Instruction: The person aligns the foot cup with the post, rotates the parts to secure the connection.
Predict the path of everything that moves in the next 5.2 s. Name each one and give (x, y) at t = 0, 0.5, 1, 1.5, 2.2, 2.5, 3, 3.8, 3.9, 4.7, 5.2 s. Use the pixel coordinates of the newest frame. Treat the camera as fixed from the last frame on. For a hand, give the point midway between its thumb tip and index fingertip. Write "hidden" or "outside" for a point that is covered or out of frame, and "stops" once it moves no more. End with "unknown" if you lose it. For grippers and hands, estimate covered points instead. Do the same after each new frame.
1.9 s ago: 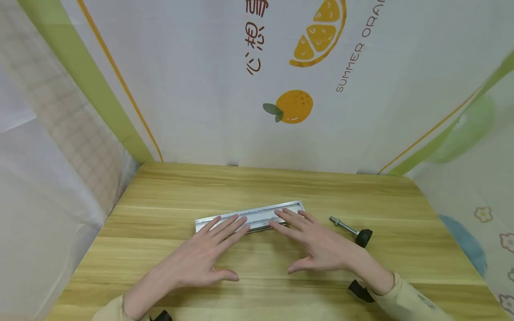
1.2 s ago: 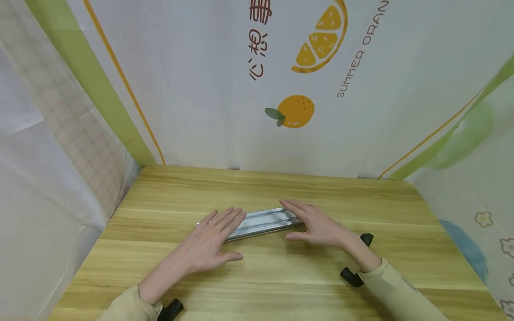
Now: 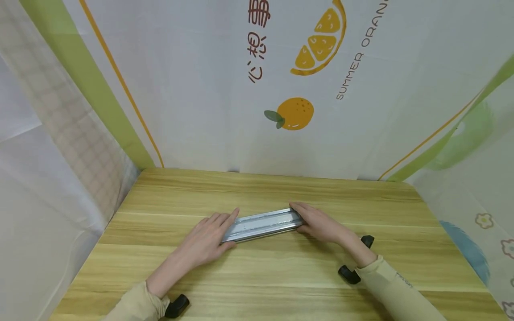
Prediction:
silver aluminum post: (255, 226) (255, 226) (258, 226) (266, 218) (275, 208) (279, 204) (285, 196) (293, 187) (294, 186) (289, 187) (288, 188)
left hand: (233, 227) (232, 231) (234, 231) (235, 227) (238, 221) (241, 219) (250, 216) (265, 213) (266, 213) (270, 207) (271, 210)
right hand: (290, 216) (289, 216) (292, 215) (298, 208) (308, 192) (312, 185) (321, 171) (321, 159) (319, 158) (304, 154) (297, 154)

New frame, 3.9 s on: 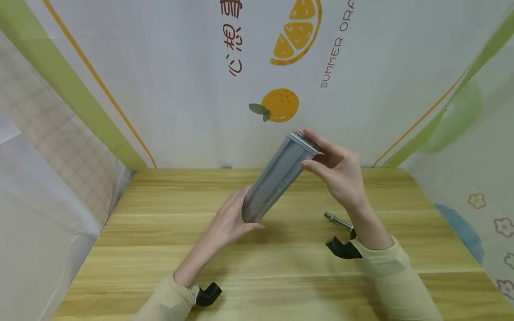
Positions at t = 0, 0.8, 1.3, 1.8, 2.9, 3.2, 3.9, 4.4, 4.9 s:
left hand: (255, 207) (258, 202) (260, 205) (262, 205) (263, 190) (263, 181) (268, 175) stops
right hand: (301, 149) (284, 146) (277, 146) (271, 147) (273, 147) (283, 150) (328, 167) (346, 182) (343, 195)

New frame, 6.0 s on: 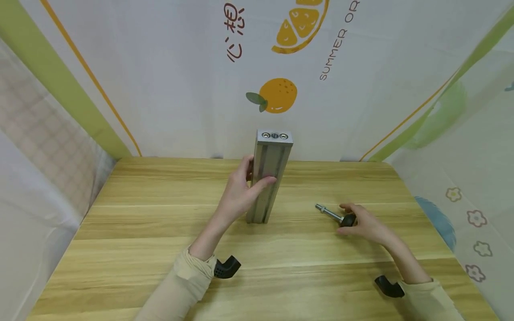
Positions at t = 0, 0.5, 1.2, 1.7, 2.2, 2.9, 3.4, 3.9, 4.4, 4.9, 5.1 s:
black foot cup with threaded stem: (339, 218) (339, 219) (338, 211) (337, 195) (341, 171) (348, 133) (338, 107) (322, 102) (307, 106) (299, 105) (295, 102)
right hand: (335, 219) (334, 226) (337, 211) (340, 188) (346, 159) (355, 118) (348, 87) (329, 80) (315, 84) (301, 80) (293, 76)

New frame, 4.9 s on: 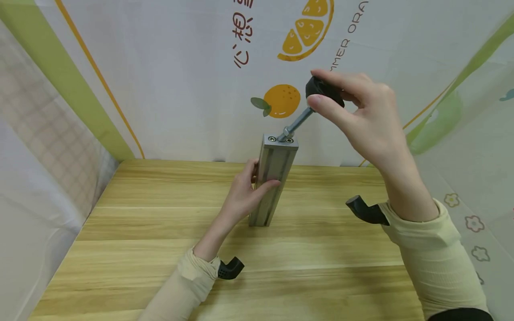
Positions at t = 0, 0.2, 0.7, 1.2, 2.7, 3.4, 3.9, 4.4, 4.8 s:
black foot cup with threaded stem: (309, 109) (304, 106) (293, 103) stops
right hand: (308, 86) (301, 82) (280, 82) (274, 84) (290, 83) (294, 82) (287, 82) (296, 79) (291, 80)

